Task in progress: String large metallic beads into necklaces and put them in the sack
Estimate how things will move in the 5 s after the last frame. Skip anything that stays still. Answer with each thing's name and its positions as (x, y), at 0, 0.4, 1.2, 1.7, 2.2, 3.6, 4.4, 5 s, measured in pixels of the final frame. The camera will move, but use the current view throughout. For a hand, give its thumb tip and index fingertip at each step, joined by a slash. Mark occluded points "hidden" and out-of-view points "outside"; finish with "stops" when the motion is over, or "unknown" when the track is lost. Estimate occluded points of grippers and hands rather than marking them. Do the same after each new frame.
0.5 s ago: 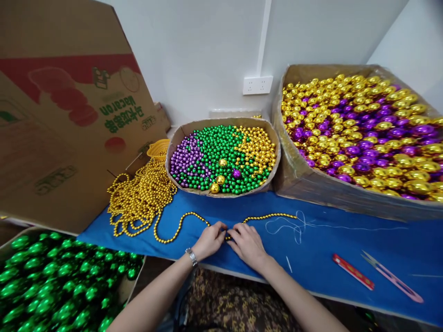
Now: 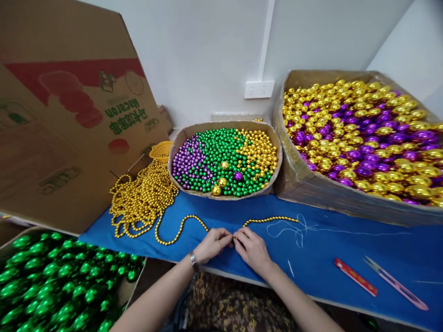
long gold bead strand: (174, 239) (175, 239) (176, 238) (178, 237) (173, 245) (165, 244) (215, 239) (215, 239)
short gold bead strand: (267, 219) (268, 219) (270, 220) (267, 220) (279, 218) (387, 225) stops
pink thread snips: (396, 283) (396, 283) (396, 283) (396, 283) (396, 283) (257, 233) (296, 263) outside
thin white thread: (301, 230) (301, 230) (301, 230) (301, 230) (301, 230) (301, 230) (310, 248) outside
left hand: (233, 236)/(233, 243) (235, 234)/(234, 239) (239, 236)/(239, 240) (237, 228)/(244, 221) (229, 224)/(236, 209) (231, 220)/(230, 226) (258, 228)/(265, 222) outside
right hand: (236, 238)/(232, 238) (238, 240)/(234, 237) (248, 236)/(243, 235) (406, 314)/(397, 305) (254, 231)/(249, 231) (257, 237)/(257, 231) (303, 264)/(297, 267) outside

